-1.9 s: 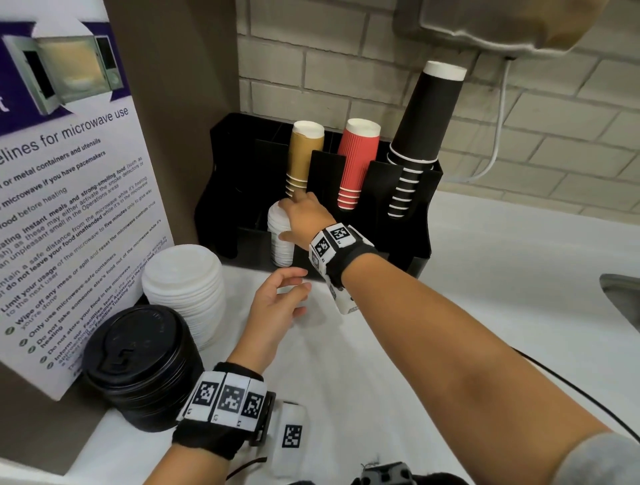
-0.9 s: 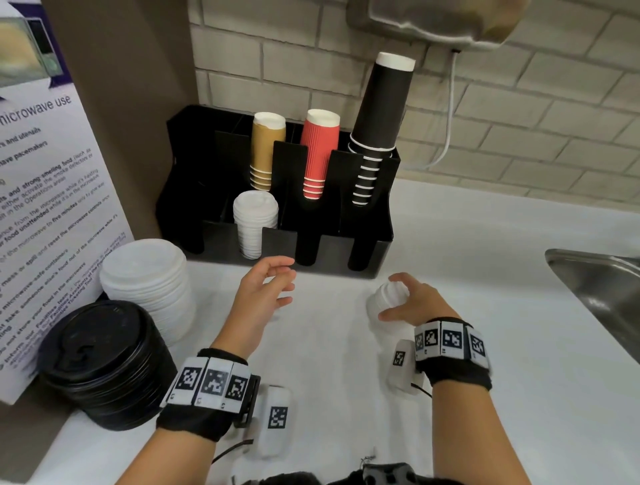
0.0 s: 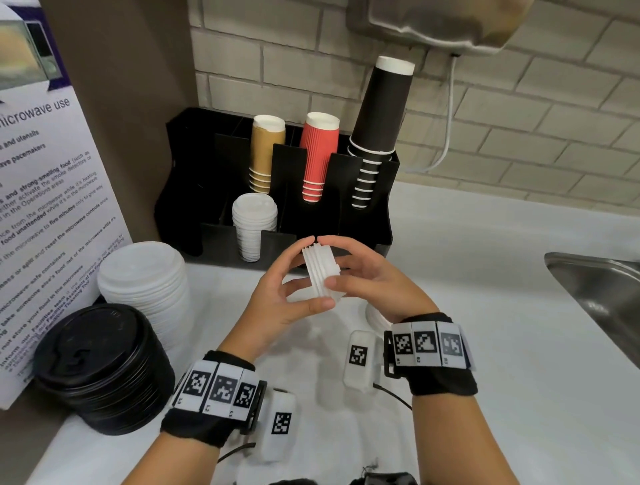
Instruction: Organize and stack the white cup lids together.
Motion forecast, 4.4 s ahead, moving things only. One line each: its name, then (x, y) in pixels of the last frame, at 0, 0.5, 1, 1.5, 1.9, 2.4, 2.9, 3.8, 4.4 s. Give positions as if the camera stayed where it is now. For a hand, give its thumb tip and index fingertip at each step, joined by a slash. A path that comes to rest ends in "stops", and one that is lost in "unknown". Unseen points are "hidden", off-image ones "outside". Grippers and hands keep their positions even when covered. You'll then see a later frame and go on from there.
small bunch of white lids: (321, 270) (316, 265) (257, 190) (244, 201) (254, 199) stops
small bunch of white lids: hidden hidden hidden hidden hidden (385, 306) (390, 296) (322, 270) (268, 183)
left hand: (334, 303)/(316, 237) (334, 298)/(309, 235) (275, 267)/(277, 256) (269, 267)/(272, 257) (271, 269)/(274, 258) (283, 275)/(287, 265) (288, 278)/(291, 268) (337, 304)/(315, 237) (274, 263)/(266, 244)
right hand: (323, 283)/(318, 242) (308, 288)/(311, 241) (255, 212)/(257, 177) (251, 227)/(248, 192) (254, 205)/(269, 172) (377, 313)/(395, 284) (380, 320)/(389, 285) (314, 297)/(312, 254) (259, 206)/(274, 173)

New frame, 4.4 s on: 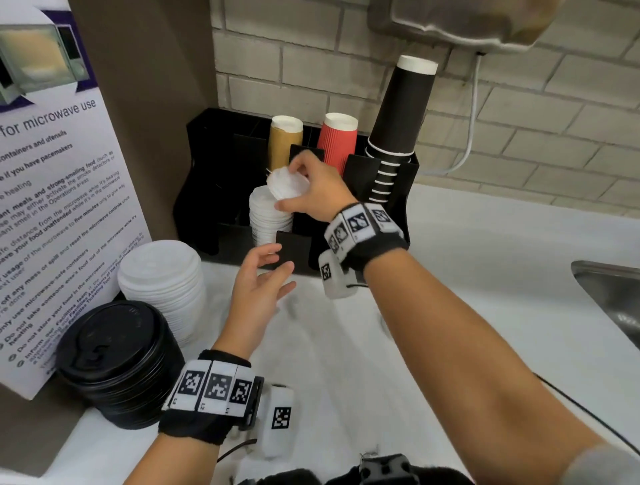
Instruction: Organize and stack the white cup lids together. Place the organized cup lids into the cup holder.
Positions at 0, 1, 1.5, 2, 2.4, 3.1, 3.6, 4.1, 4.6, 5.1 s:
small bunch of white lids: (286, 184) (272, 192) (272, 192) (272, 192) (272, 192) (272, 192) (272, 192) hidden hidden hidden
small bunch of white lids: hidden hidden hidden (364, 300) (334, 279) (321, 267) (285, 176) (263, 188) (264, 189) (269, 188)
large stack of black lids: (118, 363) (118, 363) (118, 363) (118, 363) (118, 363) (118, 363) (118, 363) (118, 363) (118, 363) (139, 361)
left hand: (290, 264)/(282, 246) (287, 270)/(287, 256) (302, 275)/(304, 262) (330, 299)/(322, 264) (348, 317)/(326, 251) (335, 305)/(313, 236) (298, 276)/(293, 257) (296, 278)/(291, 258) (304, 277)/(301, 258) (257, 274)/(245, 276)
right hand: (276, 207)/(292, 173) (286, 183)/(299, 160) (394, 334)/(401, 295) (355, 320)/(354, 285) (324, 305)/(321, 255) (315, 291)/(312, 245) (279, 198)/(287, 167) (269, 212)/(261, 181) (270, 214)/(264, 177) (237, 344)/(225, 317)

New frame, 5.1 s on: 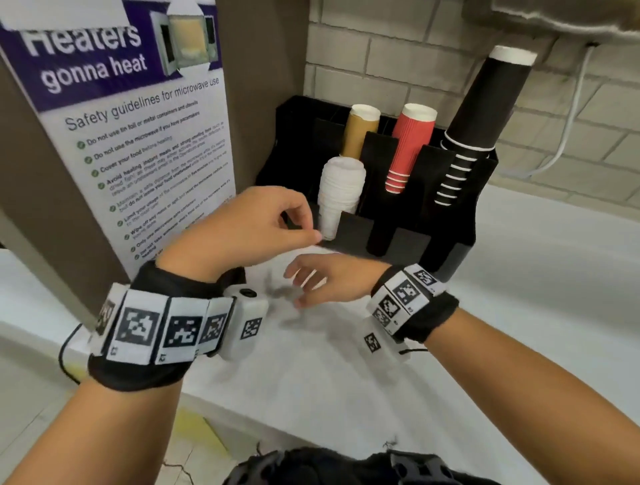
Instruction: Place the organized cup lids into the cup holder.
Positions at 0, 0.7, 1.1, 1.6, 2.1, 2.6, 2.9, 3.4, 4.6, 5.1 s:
large stack of black lids: (218, 298) (239, 302) (320, 294) (325, 262) (314, 257) stops
small bunch of black lids: hidden hidden hidden hidden (309, 231) (327, 186) (335, 182) (357, 170) hidden hidden
left hand: (327, 235)/(316, 236) (236, 323)/(221, 262) (317, 314)/(331, 248) (323, 275)/(341, 214) (295, 184)/(301, 176) (333, 211)/(305, 146) (352, 225)/(328, 147) (355, 212)/(320, 133) (309, 195)/(308, 171) (301, 193)/(299, 171)
right hand: (296, 301)/(288, 277) (250, 344)/(255, 298) (322, 330)/(311, 270) (330, 281)/(332, 236) (309, 264)/(292, 211) (317, 204)/(315, 157) (332, 207)/(327, 157) (345, 191)/(350, 144) (377, 212)/(376, 206) (306, 273)/(301, 219)

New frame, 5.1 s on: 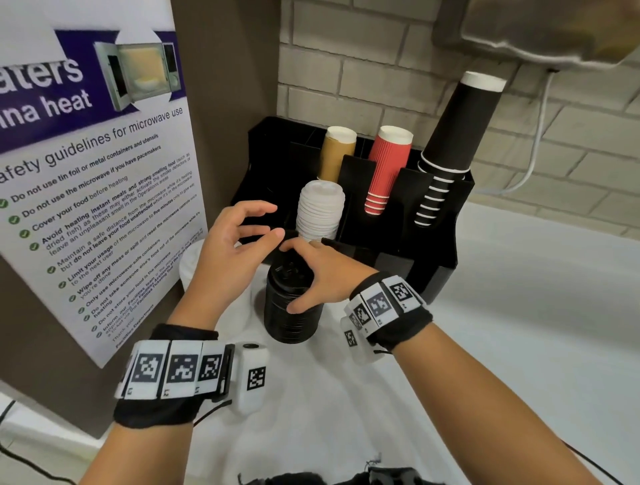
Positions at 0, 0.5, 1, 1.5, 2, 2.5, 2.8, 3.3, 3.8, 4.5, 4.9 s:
small bunch of black lids: (290, 272) (317, 222) (325, 230) (329, 230) (363, 199) (359, 250) hidden hidden hidden hidden hidden
small bunch of black lids: hidden hidden hidden hidden hidden hidden hidden hidden (289, 276) (340, 252) (341, 250)
left hand: (279, 229)/(276, 205) (326, 268)/(298, 185) (338, 271)/(314, 194) (342, 270)/(315, 191) (321, 250)/(290, 185) (289, 242)/(282, 211) (282, 241)/(276, 214) (280, 234)/(276, 207) (280, 236)/(276, 210) (347, 298)/(332, 215) (350, 300)/(329, 212)
right hand: (287, 310)/(280, 250) (306, 240)/(308, 182) (329, 245)/(322, 194) (327, 252)/(323, 196) (353, 220)/(364, 173) (360, 267)/(354, 225) (358, 277)/(349, 236) (294, 281)/(293, 239) (282, 309)/(280, 248) (328, 285)/(330, 223) (329, 278)/(333, 222)

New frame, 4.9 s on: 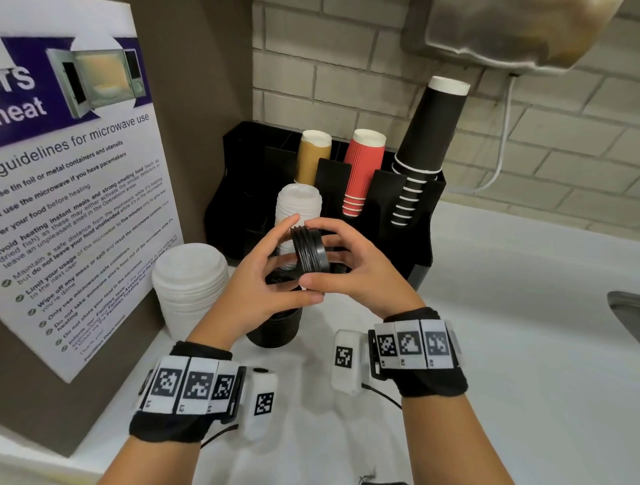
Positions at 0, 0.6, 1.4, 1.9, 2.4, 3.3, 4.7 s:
small bunch of black lids: (310, 252) (342, 232) (340, 241) (339, 250) hidden hidden hidden
small bunch of black lids: hidden hidden hidden (264, 295) (292, 254) (336, 211) (342, 238)
left hand: (325, 301)/(302, 215) (260, 248)/(248, 204) (253, 247)/(249, 214) (251, 250)/(248, 218) (306, 302)/(287, 220) (306, 272)/(280, 210) (260, 243)/(254, 215)
right hand: (303, 280)/(306, 224) (339, 253)/(337, 214) (294, 255)/(292, 225) (266, 329)/(254, 271) (284, 283)/(289, 227) (322, 236)/(340, 193) (264, 313)/(263, 263)

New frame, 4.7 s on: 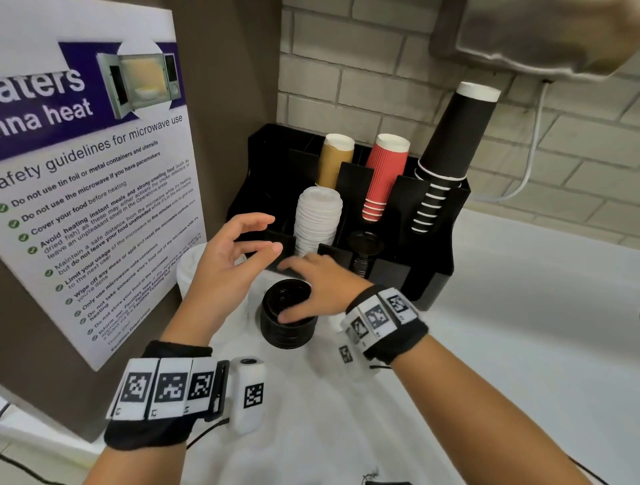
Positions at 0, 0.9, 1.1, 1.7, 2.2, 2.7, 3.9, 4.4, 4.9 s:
small bunch of black lids: (285, 298) (332, 268) (340, 269) (339, 259) (359, 228) (359, 234) (368, 236) (368, 236) hidden
small bunch of black lids: hidden hidden hidden hidden hidden hidden (280, 311) (318, 253) (324, 253)
left hand: (283, 245)/(278, 216) (335, 313)/(323, 228) (342, 311)/(333, 233) (350, 308)/(335, 224) (343, 284)/(314, 212) (278, 242)/(271, 214) (280, 244)/(277, 218) (329, 296)/(312, 220) (339, 299)/(320, 220)
right hand: (282, 314)/(282, 264) (317, 286)/(321, 234) (328, 290)/(329, 235) (333, 287)/(342, 228) (342, 257)/(362, 207) (361, 261)/(349, 220) (282, 343)/(266, 292) (308, 277)/(307, 221) (322, 283)/(323, 225)

